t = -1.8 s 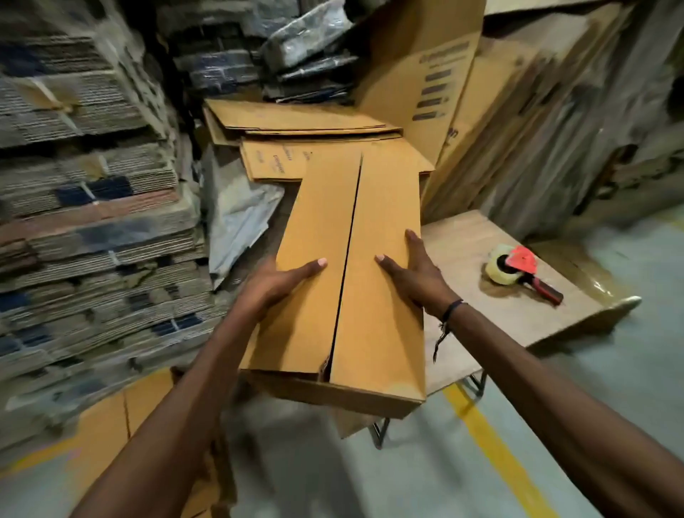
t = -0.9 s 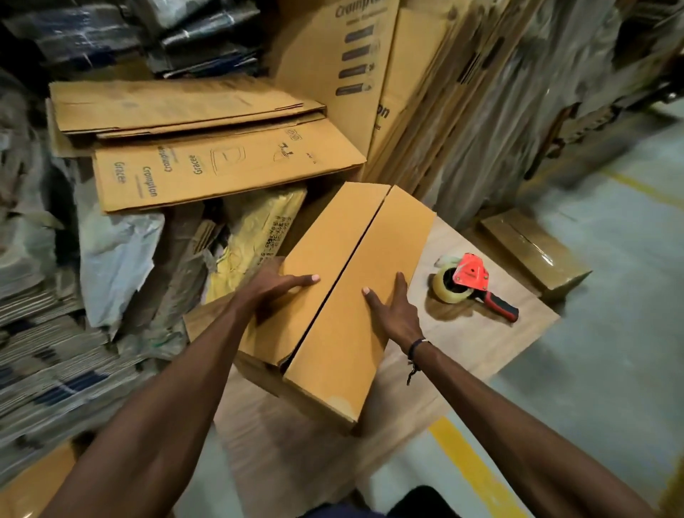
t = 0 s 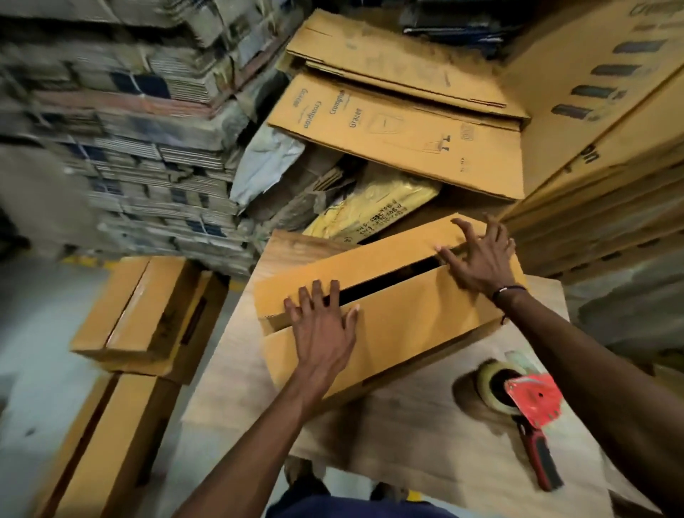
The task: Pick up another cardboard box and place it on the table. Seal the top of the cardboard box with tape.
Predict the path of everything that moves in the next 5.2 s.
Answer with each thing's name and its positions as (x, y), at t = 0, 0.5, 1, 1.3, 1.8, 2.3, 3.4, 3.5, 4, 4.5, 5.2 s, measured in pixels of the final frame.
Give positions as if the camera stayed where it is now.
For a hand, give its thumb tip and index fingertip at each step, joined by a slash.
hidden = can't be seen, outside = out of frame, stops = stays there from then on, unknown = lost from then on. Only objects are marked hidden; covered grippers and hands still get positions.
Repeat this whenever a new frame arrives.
brown cardboard box: (390, 310) (375, 303) (364, 301) (358, 297) (362, 300) (345, 299) (361, 298) stops
red tape dispenser with clear tape roll: (526, 406) (526, 406) (526, 406) (526, 406) (526, 406) (526, 406) (539, 376) (550, 362) (615, 257) (498, 200) (327, 193)
left hand: (354, 307)/(333, 285) (326, 287)/(324, 263) (322, 267)/(322, 245) (321, 263)/(324, 243) (321, 272)/(323, 247) (448, 307)/(454, 278) (540, 334)/(547, 339) (548, 325)/(551, 333) (554, 283)/(563, 293) (453, 234)/(462, 235) (283, 227)/(280, 221)
right hand: (441, 248)/(456, 225) (437, 280)/(456, 258) (425, 294)/(455, 280) (412, 282)/(434, 263) (401, 291)/(412, 272) (463, 304)/(467, 281) (548, 398)/(556, 414) (573, 378)/(575, 404) (667, 272)/(636, 310) (552, 210)/(522, 250) (348, 216)/(350, 232)

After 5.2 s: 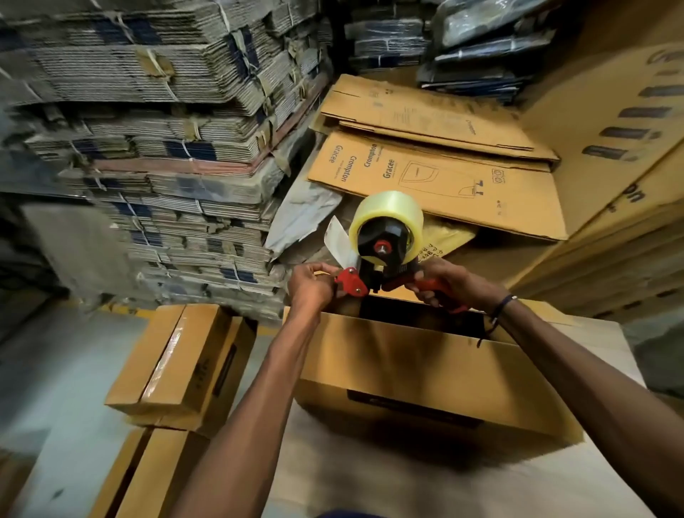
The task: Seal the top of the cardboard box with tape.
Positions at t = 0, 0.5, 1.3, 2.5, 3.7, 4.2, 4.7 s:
brown cardboard box: (427, 368) (427, 368) (427, 368) (427, 368) (427, 368) (420, 347) (414, 349)
red tape dispenser with clear tape roll: (383, 249) (379, 277) (354, 295) (359, 307) (359, 307) (355, 305) (400, 312)
left hand: (339, 283)/(337, 277) (311, 275)/(302, 278) (297, 295)/(290, 300) (285, 300)/(280, 304) (285, 312)/(289, 311) (308, 304)/(307, 326) (309, 301)/(302, 324)
right hand: (417, 276)/(414, 289) (390, 324)/(398, 306) (377, 326)/(385, 316) (375, 333)/(387, 326) (375, 333)/(385, 325) (374, 331)/(389, 326) (421, 332)/(438, 337)

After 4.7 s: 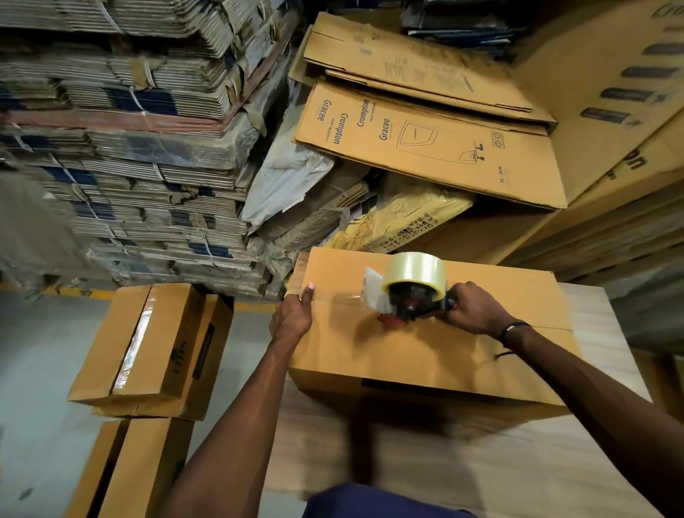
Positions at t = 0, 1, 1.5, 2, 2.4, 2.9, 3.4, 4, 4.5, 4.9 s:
brown cardboard box: (431, 331) (443, 349) (448, 351) (437, 348) (440, 346) (424, 342) (432, 342) (472, 355) (477, 352) (459, 343)
red tape dispenser with clear tape roll: (410, 290) (431, 306) (532, 326) (536, 328) (604, 342) (595, 342) (603, 346) (603, 351) (623, 347) (609, 341)
left hand: (310, 283)/(300, 307) (425, 356)/(398, 328) (427, 356)/(405, 312) (516, 369)/(508, 334) (518, 373)/(497, 323) (607, 397)/(561, 333) (607, 402)/(555, 328) (604, 395)/(565, 332) (663, 398)/(558, 331) (648, 382)/(562, 331)
right hand: (436, 312)/(455, 317) (468, 333)/(477, 334) (565, 359)/(582, 363) (565, 358)/(584, 366) (636, 377)/(644, 377) (639, 386)/(634, 362) (638, 375)/(640, 368) (651, 374)/(650, 364) (671, 327)/(677, 371) (658, 327)/(665, 357)

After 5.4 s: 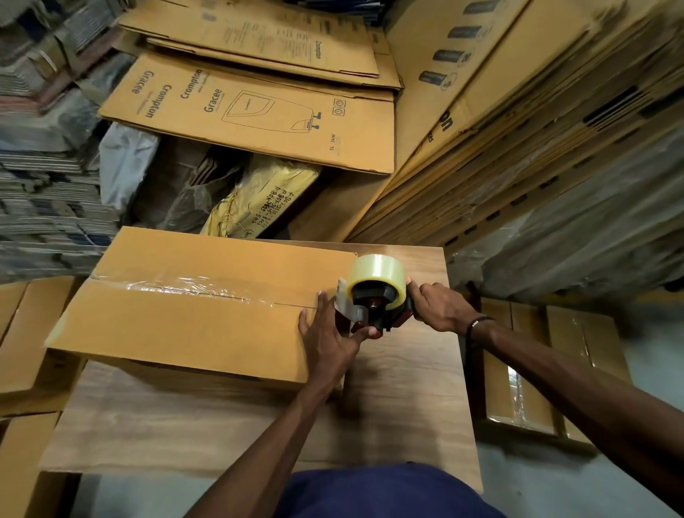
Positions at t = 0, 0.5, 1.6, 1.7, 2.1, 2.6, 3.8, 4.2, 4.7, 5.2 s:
brown cardboard box: (210, 308) (211, 305) (208, 308) (208, 308) (208, 308) (221, 292) (225, 292) (228, 291) (227, 292) (222, 293)
red tape dispenser with clear tape roll: (375, 294) (375, 297) (384, 291) (393, 289) (401, 294) (383, 297) (408, 307) (418, 329) (415, 340) (418, 347)
left hand: (378, 324)/(331, 290) (377, 326)/(336, 284) (381, 320)/(341, 285) (388, 324)/(343, 282) (393, 331)/(348, 287) (381, 326)/(341, 286) (380, 331)/(352, 288) (367, 334)/(348, 290) (367, 338)/(349, 289) (359, 333)/(350, 288)
right hand: (405, 279)/(421, 315) (406, 283)/(421, 312) (414, 279)/(427, 316) (417, 277)/(432, 315) (427, 300)/(432, 312) (415, 281)/(430, 307) (445, 311)/(448, 344) (434, 362)/(438, 368) (423, 374)/(426, 380) (433, 363)/(450, 355)

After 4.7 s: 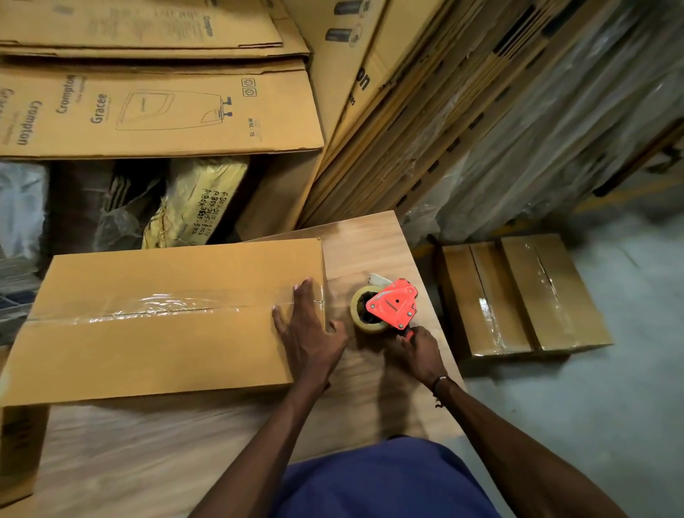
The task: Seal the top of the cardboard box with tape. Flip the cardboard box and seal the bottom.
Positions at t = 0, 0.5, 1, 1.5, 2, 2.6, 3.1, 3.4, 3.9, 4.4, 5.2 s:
brown cardboard box: (173, 320) (168, 323) (170, 324) (169, 325) (166, 326) (158, 324) (185, 330) (190, 327) (183, 325) (187, 328) (210, 334)
left hand: (337, 323)/(306, 280) (328, 321)/(307, 279) (308, 320)/(295, 284) (308, 321)/(309, 283) (309, 321)/(297, 282) (303, 338)/(283, 285) (180, 330)/(154, 297) (186, 333)/(179, 292) (78, 341)/(58, 308) (144, 379)/(121, 347) (150, 365)/(124, 343)
right hand: (403, 339)/(407, 343) (409, 328)/(422, 315) (330, 284)/(324, 293) (324, 289)/(327, 300) (328, 285)/(324, 292) (279, 287)/(294, 262) (249, 310)/(261, 276) (208, 322)/(207, 292) (206, 327)/(209, 292) (208, 288)/(214, 256) (238, 309)/(252, 273)

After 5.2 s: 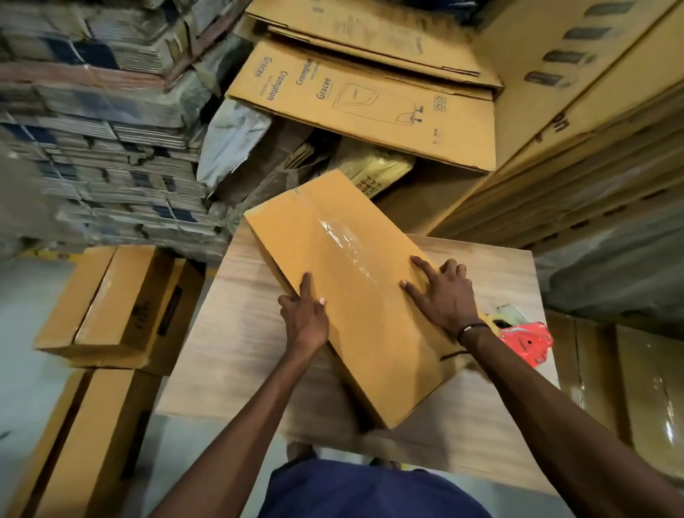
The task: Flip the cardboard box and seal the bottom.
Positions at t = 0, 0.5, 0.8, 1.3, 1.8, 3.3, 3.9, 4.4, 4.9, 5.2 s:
brown cardboard box: (363, 294) (386, 296) (388, 279) stops
red tape dispenser with clear tape roll: (520, 341) (520, 341) (520, 341) (520, 341) (525, 345) (454, 268) (364, 320) (397, 343) stops
left hand: (320, 298)/(305, 272) (350, 301)/(341, 271) (352, 280)/(343, 252) (425, 282)/(433, 262) (510, 311)/(518, 306) (414, 316)/(433, 311) (312, 354)/(328, 363) (293, 350)/(299, 364) (294, 351)/(302, 363) (300, 350)/(304, 362)
right hand: (404, 280)/(418, 256) (419, 314)/(446, 289) (417, 291)/(443, 270) (498, 313)/(514, 309) (521, 379)/(534, 385) (498, 272)/(464, 307) (400, 326)/(397, 364) (438, 333)/(443, 385) (430, 329)/(442, 379) (431, 329)/(439, 379)

